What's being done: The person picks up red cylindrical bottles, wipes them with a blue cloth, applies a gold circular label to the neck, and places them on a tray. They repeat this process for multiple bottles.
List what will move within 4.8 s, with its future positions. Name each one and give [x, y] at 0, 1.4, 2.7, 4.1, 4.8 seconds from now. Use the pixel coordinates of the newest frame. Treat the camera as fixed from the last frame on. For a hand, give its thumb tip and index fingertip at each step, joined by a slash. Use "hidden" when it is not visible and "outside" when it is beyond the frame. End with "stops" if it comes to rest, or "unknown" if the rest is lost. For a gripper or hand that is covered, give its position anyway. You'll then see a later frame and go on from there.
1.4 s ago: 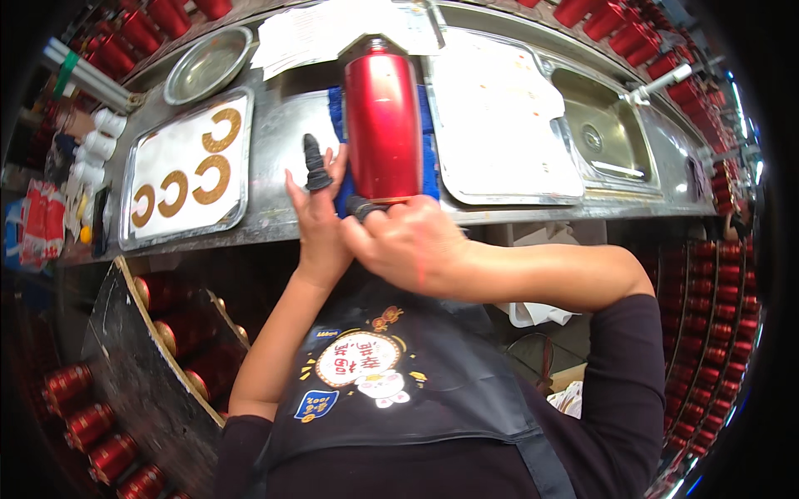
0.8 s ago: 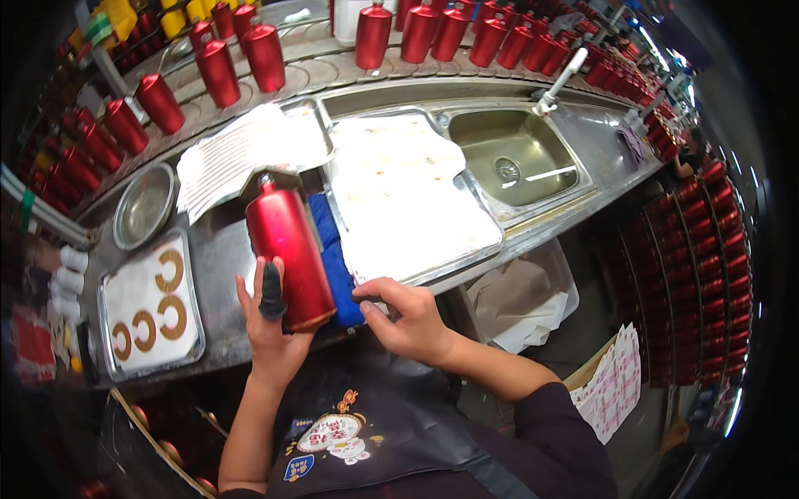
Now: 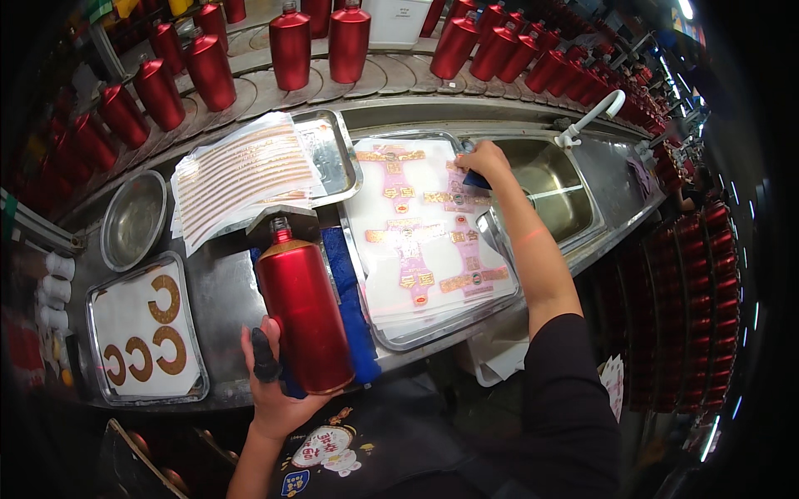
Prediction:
gold lettering decal: [395, 175] [320, 300] stops
left hand: [337, 387]/[267, 325] [270, 350]/[247, 311] [290, 351]/[260, 307] [319, 365]/[267, 308] [319, 365]/[267, 306]
right hand: [454, 164]/[473, 158] [298, 267]/[298, 252] [322, 346]/[302, 276] [318, 349]/[295, 278] [316, 347]/[293, 276]

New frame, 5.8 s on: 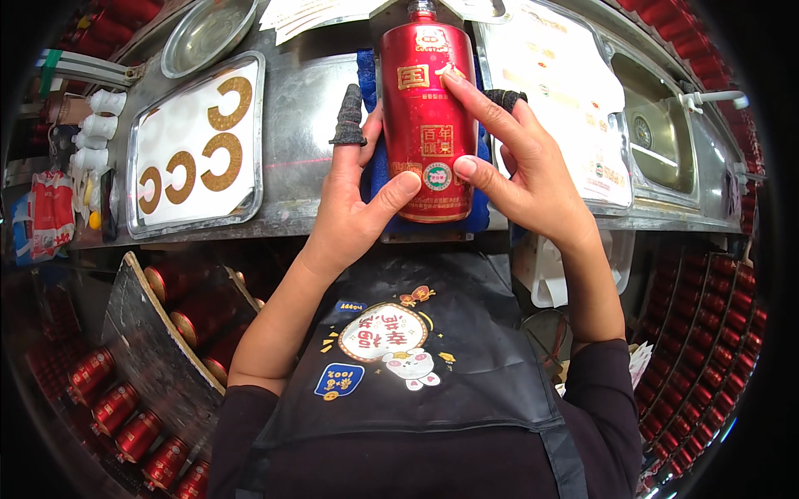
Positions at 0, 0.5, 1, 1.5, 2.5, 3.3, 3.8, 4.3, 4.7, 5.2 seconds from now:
gold lettering decal: [434, 122] [435, 123] [436, 124] [445, 123] [445, 126] [439, 118] [412, 118] [398, 117] [446, 118] [462, 114]
dark blue squeegee card: hidden hidden [562, 139] outside [462, 82] [432, 239] [472, 193] [506, 177] [512, 172] [502, 195]
left hand: [416, 178]/[368, 103] [411, 173]/[374, 108] [432, 208]/[371, 121] [445, 215]/[373, 124] [445, 211]/[364, 119] [369, 196]/[344, 110] [443, 222]/[391, 115] [428, 218]/[389, 113] [433, 205]/[387, 113] [457, 230]/[432, 160]
right hand: [458, 170]/[455, 85] [451, 167]/[453, 79] [575, 84]/[551, 76] [447, 16]/outside [473, 48]/[479, 21] [438, 247]/[425, 241] [481, 187]/[498, 172] [505, 165]/[517, 161] [499, 162]/[519, 157] [480, 196]/[507, 180]

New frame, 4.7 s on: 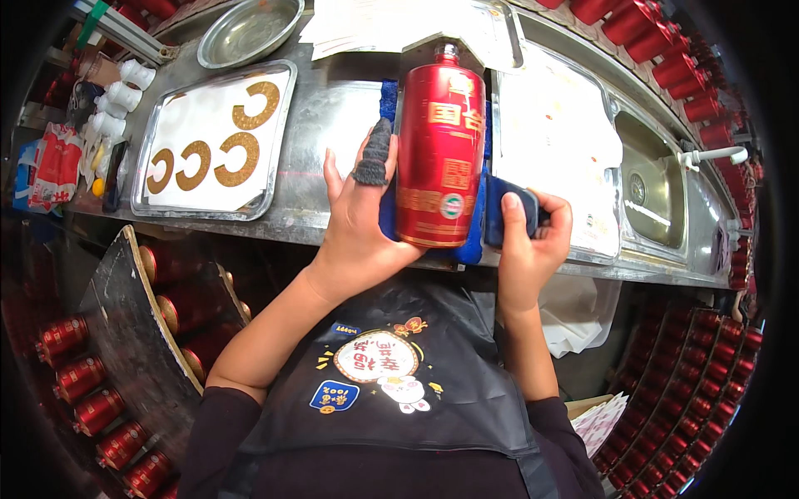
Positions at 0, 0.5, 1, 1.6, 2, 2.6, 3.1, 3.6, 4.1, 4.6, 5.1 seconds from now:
gold lettering decal: [457, 155] [472, 153] [476, 141] [454, 200] [458, 202] [442, 196] [469, 158] [442, 154] [421, 152] [410, 166] [467, 158]
dark blue squeegee card: [509, 212] [498, 229] [487, 203] [495, 241] [408, 274] [460, 179] [440, 250] [506, 72] [421, 267] [512, 213] [471, 260]
left hand: [432, 235]/[404, 142] [451, 259]/[438, 191] [431, 239]/[409, 206] [438, 228]/[416, 159] [434, 235]/[412, 161] [423, 238]/[392, 162] [446, 240]/[409, 141] [428, 245]/[398, 152] [433, 243]/[399, 144] [427, 232]/[406, 143] [439, 231]/[415, 133]
right hand: [499, 201]/[517, 199] [478, 228]/[505, 216] [470, 209]/[475, 188] [448, 241]/[460, 228] [445, 258]/[435, 246] [474, 183]/[478, 170] [455, 204]/[455, 189] [483, 119]/[488, 100] [446, 239]/[447, 234] [507, 197]/[518, 202] [471, 248]/[490, 239]

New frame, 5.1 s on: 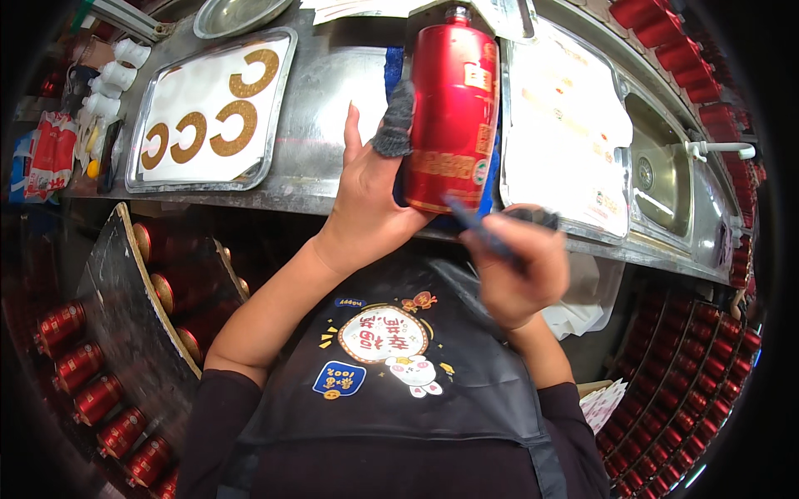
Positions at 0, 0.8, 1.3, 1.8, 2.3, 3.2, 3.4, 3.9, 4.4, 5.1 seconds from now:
red bottle with gold shoulder: [451, 115] [453, 111] [455, 115] [447, 118] [445, 120] [453, 155] [267, 226] outside [182, 471] [112, 438]
gold lettering decal: [478, 122] [480, 120] [481, 119] [465, 120] [469, 119] [466, 179] [252, 300] outside [180, 465] hidden
dark blue squeegee card: [481, 231] [474, 180] [463, 216] [501, 73] [533, 99] hidden hidden hidden hidden hidden
left hand: [446, 200]/[424, 95] [470, 209]/[431, 89] [443, 214]/[408, 98] [442, 133]/[432, 74] [463, 82]/[442, 53] [416, 45]/[389, 25] [96, 312]/[89, 273] outside [161, 484]/[168, 492] [109, 460]/[114, 469]
right hand: [480, 218]/[502, 208] [474, 221]/[478, 204] [466, 174]/[463, 162] [494, 70]/[509, 62] [529, 88]/[535, 87] [439, 285]/[489, 169] [356, 293]/[279, 207] [246, 254]/[171, 240] [275, 235]/[214, 196] [328, 284]/[278, 217]

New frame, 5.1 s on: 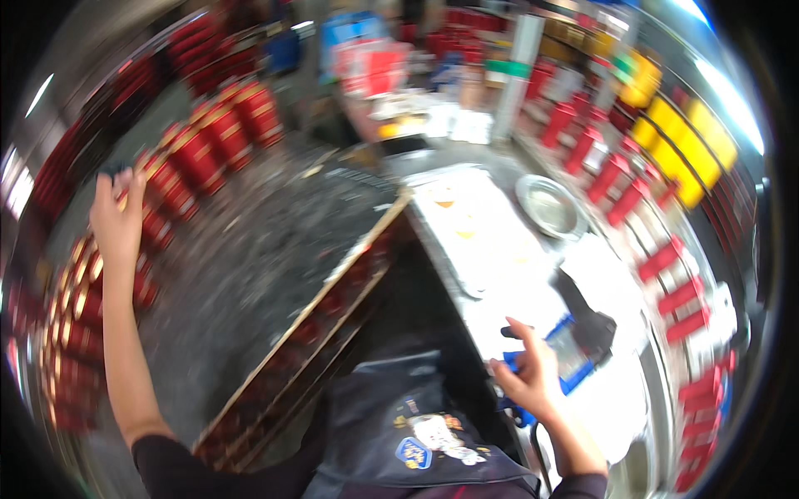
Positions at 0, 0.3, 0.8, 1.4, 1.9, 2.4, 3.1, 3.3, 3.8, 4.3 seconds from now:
plain red bottle: hidden [619, 165] [614, 177] [576, 259] [581, 305] [580, 306] [572, 303] stops
gold C-shaped label: [519, 250] [519, 250] [519, 250] [519, 250] [519, 250] [519, 250] [477, 213] [465, 193] [463, 188] [471, 183]
left hand: [140, 176]/[124, 179] [531, 196]/[517, 179] [625, 176]/[613, 145] [570, 195]/[571, 212] [592, 277]/[588, 262] [562, 336]/[586, 285] [466, 210]/[451, 180] [455, 194]/[441, 171] [456, 184]/[449, 170] [473, 177]/[466, 169]
right hand: [493, 367]/[510, 322] [525, 396]/[551, 363] [557, 435]/[578, 428] [562, 377]/[582, 357] [533, 348]/[584, 312] [546, 357]/[574, 334] [568, 365]/[590, 346] [570, 365]/[590, 346] [568, 369]/[587, 350] [530, 361]/[538, 340]

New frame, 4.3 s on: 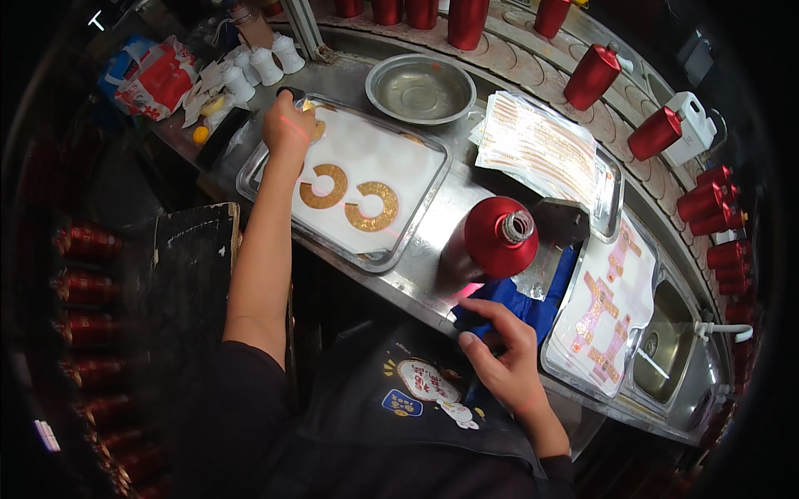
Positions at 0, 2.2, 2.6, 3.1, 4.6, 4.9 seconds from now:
gold C-shaped label: [308, 122] [508, 245] stops
left hand: [308, 112]/[294, 111] [491, 251]/[484, 199] [489, 245]/[486, 201] [490, 250]/[481, 198] [486, 276]/[478, 229] [483, 274]/[472, 233]
right hand: [465, 335]/[467, 300] [519, 260]/[536, 198] [522, 255]/[535, 197] [518, 256]/[533, 198] [512, 253]/[534, 196] [512, 249]/[537, 192]

